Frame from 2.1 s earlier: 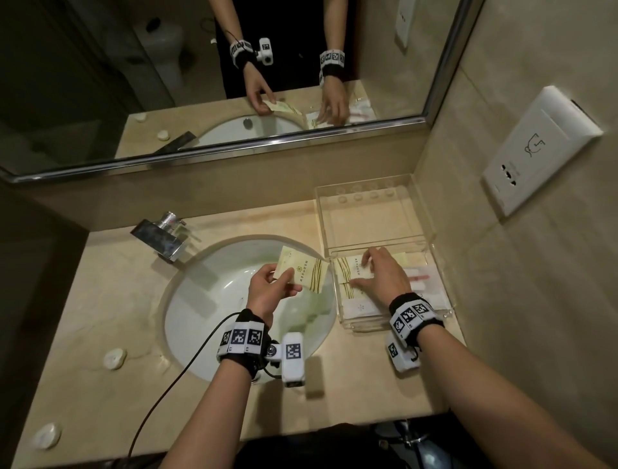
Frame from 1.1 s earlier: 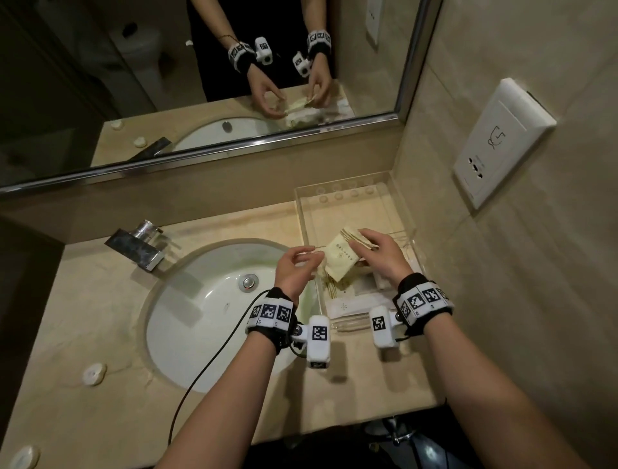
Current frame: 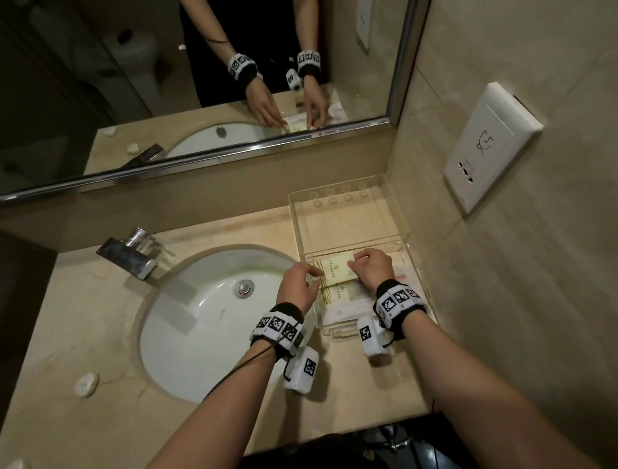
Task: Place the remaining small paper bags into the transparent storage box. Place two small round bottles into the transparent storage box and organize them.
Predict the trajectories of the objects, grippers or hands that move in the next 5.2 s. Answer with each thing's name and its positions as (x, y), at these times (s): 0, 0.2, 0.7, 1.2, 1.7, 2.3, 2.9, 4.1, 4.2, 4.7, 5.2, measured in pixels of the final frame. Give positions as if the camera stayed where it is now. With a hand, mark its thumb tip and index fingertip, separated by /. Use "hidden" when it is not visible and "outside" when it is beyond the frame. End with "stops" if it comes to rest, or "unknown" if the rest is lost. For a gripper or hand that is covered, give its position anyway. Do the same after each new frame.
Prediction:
small round white bottle: (17, 465) (17, 465) (17, 465) (17, 465) (17, 465) outside (36, 435) (322, 274) (327, 273) (340, 265) (353, 256)
small round white bottle: (86, 385) (86, 385) (86, 385) (86, 385) (86, 385) (81, 387) (102, 369) (392, 254) (394, 253) (393, 258) (394, 258)
left hand: (319, 279)/(324, 275) (321, 285)/(327, 279) (325, 292)/(331, 276) (309, 281)/(313, 274) (141, 350)/(144, 349) outside (35, 446)/(21, 433) (329, 287)/(324, 269) (334, 285)/(329, 267) (348, 272)/(343, 255) (362, 263)/(358, 248)
right hand: (349, 262)/(353, 260) (346, 263)/(356, 260) (349, 265)/(355, 261) (352, 251)/(355, 249) (181, 301)/(182, 300) (68, 406)/(66, 388) (80, 393)/(80, 371) (386, 255)/(388, 248) (394, 255)/(398, 248) (390, 266)/(393, 252) (389, 262)/(403, 248)

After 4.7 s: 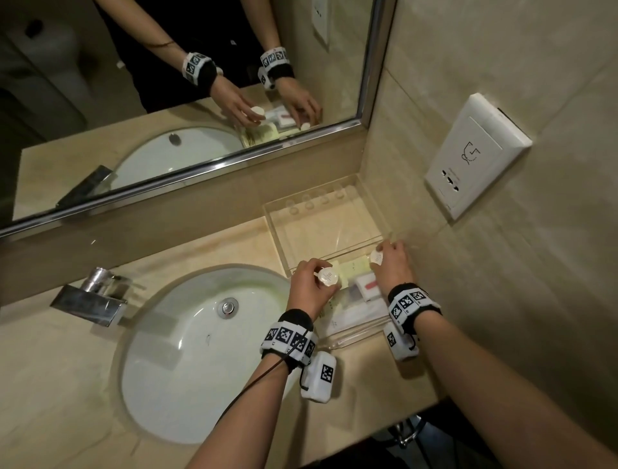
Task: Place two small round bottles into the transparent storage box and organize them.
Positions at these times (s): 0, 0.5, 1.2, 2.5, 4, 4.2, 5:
small round white bottle: (328, 277) (341, 265) (348, 265) (367, 261) (378, 258) (379, 258) (366, 259)
left hand: (339, 285)/(332, 269) (351, 274)/(346, 258) (357, 273)/(356, 257) (360, 267)/(363, 259) (366, 282)/(365, 253) (367, 271)/(366, 251) (339, 266)/(333, 251)

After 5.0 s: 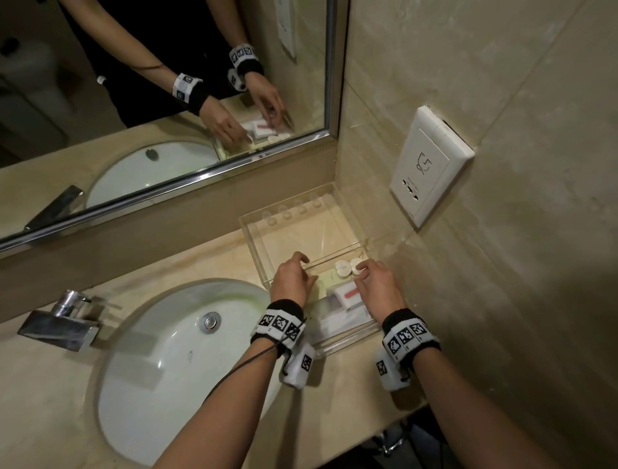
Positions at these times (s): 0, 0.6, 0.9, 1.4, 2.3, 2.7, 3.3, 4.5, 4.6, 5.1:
small white packet with red stripe: (349, 295) (347, 296) (344, 298) (349, 298) hidden hidden hidden (347, 345) stops
left hand: (315, 276)/(308, 262) (313, 331)/(312, 321) (317, 342)/(315, 323) (326, 321)/(325, 306) (298, 306)/(313, 285) (298, 298)/(313, 283) (302, 301)/(308, 280) (307, 297)/(324, 275) stops
right hand: (359, 279)/(359, 270) (344, 306)/(344, 289) (336, 308)/(339, 282) (342, 303)/(344, 282) (319, 302)/(325, 283) (323, 302)/(329, 283) (328, 295)/(331, 282) (334, 277)/(342, 264) (338, 276)/(344, 264) (337, 273)/(350, 266)

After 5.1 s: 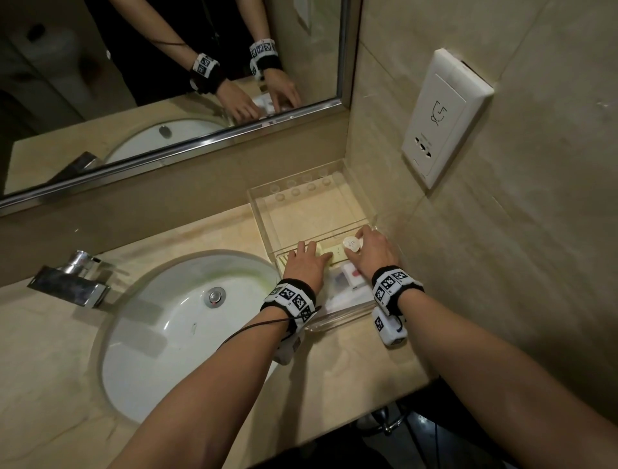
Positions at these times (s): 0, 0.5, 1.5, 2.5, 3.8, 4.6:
transparent storage box drawer: (338, 280) (338, 280) (338, 280) (338, 277) (328, 248) (318, 226)
left hand: (313, 267)/(329, 248) (299, 266)/(321, 244) (283, 303)/(274, 304) (298, 319)/(291, 316) (288, 285)/(283, 284) (284, 277)/(293, 274)
right hand: (344, 248)/(357, 241) (349, 252)/(353, 239) (369, 288)/(374, 289) (376, 296)/(380, 295) (362, 264)/(369, 263) (352, 253)/(353, 255)

